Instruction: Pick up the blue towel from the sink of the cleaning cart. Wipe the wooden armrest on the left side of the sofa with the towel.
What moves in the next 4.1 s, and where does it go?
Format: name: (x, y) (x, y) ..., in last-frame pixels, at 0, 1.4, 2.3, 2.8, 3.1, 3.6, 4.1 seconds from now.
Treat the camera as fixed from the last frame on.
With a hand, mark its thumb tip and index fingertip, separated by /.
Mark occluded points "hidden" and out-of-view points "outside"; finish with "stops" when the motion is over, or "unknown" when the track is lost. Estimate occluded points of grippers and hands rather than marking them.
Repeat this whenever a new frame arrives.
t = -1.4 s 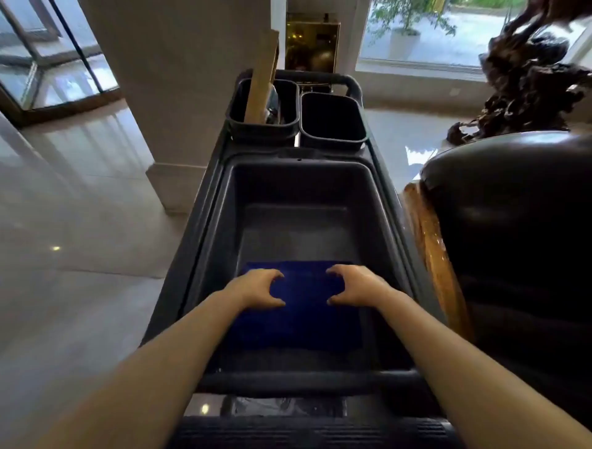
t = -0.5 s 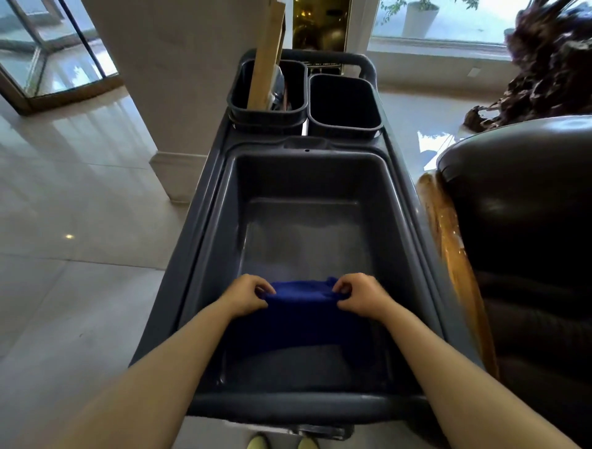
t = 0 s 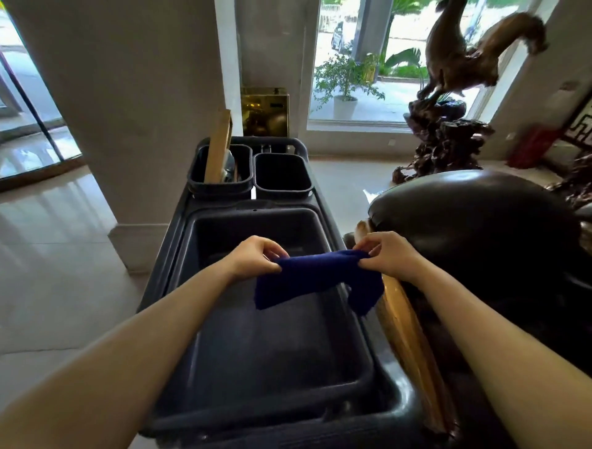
blue towel: (317, 276) (415, 309) (393, 277) (385, 264) (381, 250) (379, 248) (392, 280)
left hand: (277, 271)/(288, 262) (393, 304)/(397, 301) (389, 275)/(381, 262) (385, 271)/(383, 255) (380, 257)/(376, 242) (375, 251)/(375, 239) (387, 281)/(389, 275)
right hand: (359, 265)/(351, 254) (435, 308)/(434, 301) (392, 269)/(404, 257) (386, 267)/(387, 253) (382, 252)/(381, 239) (381, 249)/(378, 240) (401, 278)/(393, 275)

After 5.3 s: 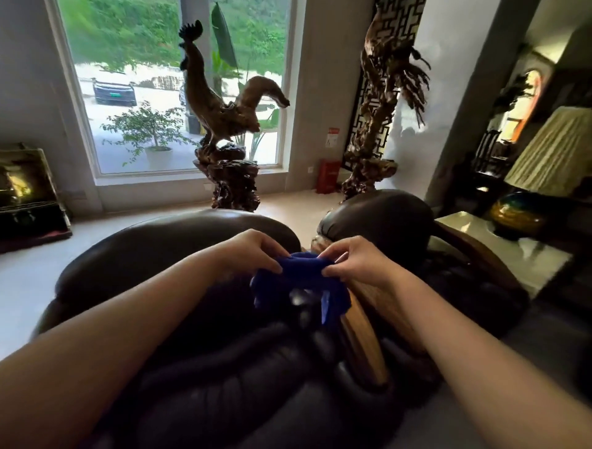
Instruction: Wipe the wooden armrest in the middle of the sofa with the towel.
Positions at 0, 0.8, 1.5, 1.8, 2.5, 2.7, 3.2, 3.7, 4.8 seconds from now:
blue towel: (302, 275) (381, 229) (367, 271) (357, 287) (346, 292) (342, 284) (329, 275) (315, 262) (402, 238)
left hand: (277, 271)/(288, 260) (365, 226)/(371, 222) (359, 273)/(358, 269) (350, 286)/(347, 282) (337, 285)/(326, 278) (334, 278)/(325, 268) (332, 281)/(327, 270) (315, 266)/(310, 256) (397, 238)/(396, 235)
right hand: (324, 274)/(316, 264) (393, 228)/(388, 222) (374, 268)/(368, 264) (361, 282)/(357, 278) (341, 281)/(344, 269) (339, 276)/(341, 263) (333, 277)/(329, 266) (318, 261)/(315, 255) (407, 236)/(402, 233)

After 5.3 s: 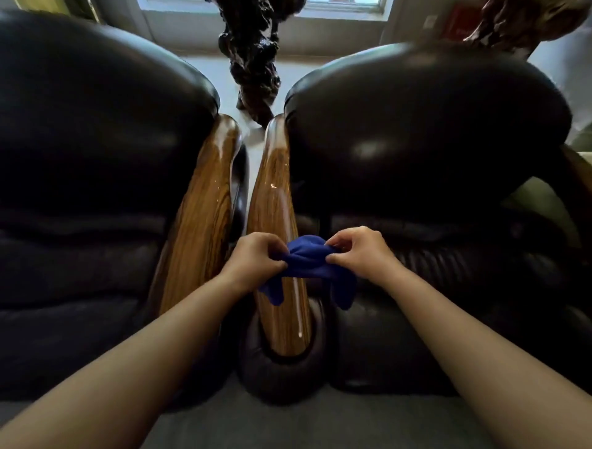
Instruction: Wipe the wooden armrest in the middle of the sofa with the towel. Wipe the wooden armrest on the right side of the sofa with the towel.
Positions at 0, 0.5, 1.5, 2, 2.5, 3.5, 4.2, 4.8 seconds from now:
blue towel: (307, 259) (292, 318) (281, 283) (278, 254) (274, 189) (279, 184) (467, 27) hidden
left hand: (285, 261)/(291, 251) (276, 322)/(279, 311) (275, 273)/(263, 254) (275, 265)/(273, 242) (272, 195)/(270, 173) (268, 177)/(274, 173) (441, 23)/(451, 9) unknown
right hand: (325, 258)/(321, 245) (307, 318)/(303, 304) (282, 272)/(292, 247) (286, 262)/(289, 237) (277, 195)/(282, 175) (290, 175)/(286, 175) (515, 29)/(503, 19) unknown

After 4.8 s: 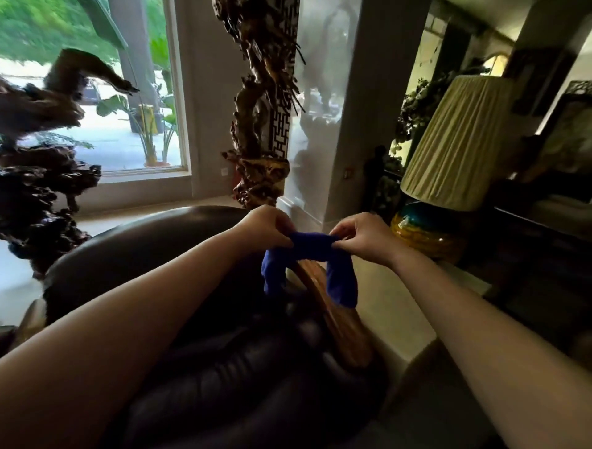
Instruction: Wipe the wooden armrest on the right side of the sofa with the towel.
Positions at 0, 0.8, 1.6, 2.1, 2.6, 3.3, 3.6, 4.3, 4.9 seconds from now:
blue towel: (310, 250) (367, 225) (338, 275) (335, 287) (323, 272) (310, 262) (314, 264) (328, 278) (347, 189)
left hand: (288, 246)/(295, 237) (357, 223)/(358, 218) (333, 281)/(334, 277) (329, 283)/(319, 275) (317, 270)/(309, 260) (310, 266)/(304, 257) (310, 264)/(309, 259) (325, 272)/(325, 270) (341, 189)/(339, 187)
right hand: (333, 247)/(326, 239) (380, 222)/(375, 219) (343, 270)/(340, 271) (331, 281)/(331, 270) (323, 269)/(322, 256) (314, 264)/(310, 257) (318, 264)/(313, 259) (335, 277)/(328, 276) (355, 186)/(350, 185)

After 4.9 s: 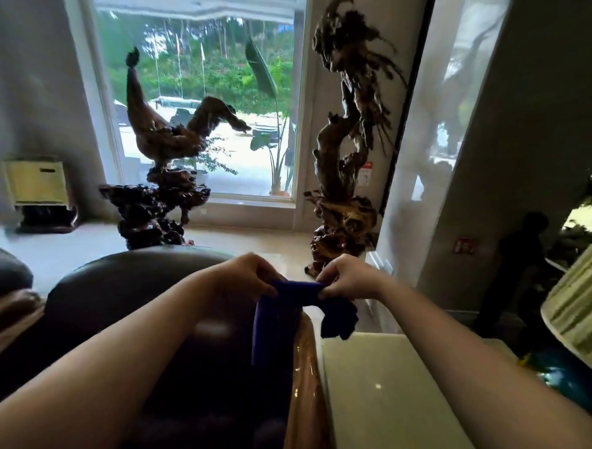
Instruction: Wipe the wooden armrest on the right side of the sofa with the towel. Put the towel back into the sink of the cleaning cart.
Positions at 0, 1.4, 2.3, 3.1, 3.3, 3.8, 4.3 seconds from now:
blue towel: (296, 298) hidden hidden hidden hidden outside outside

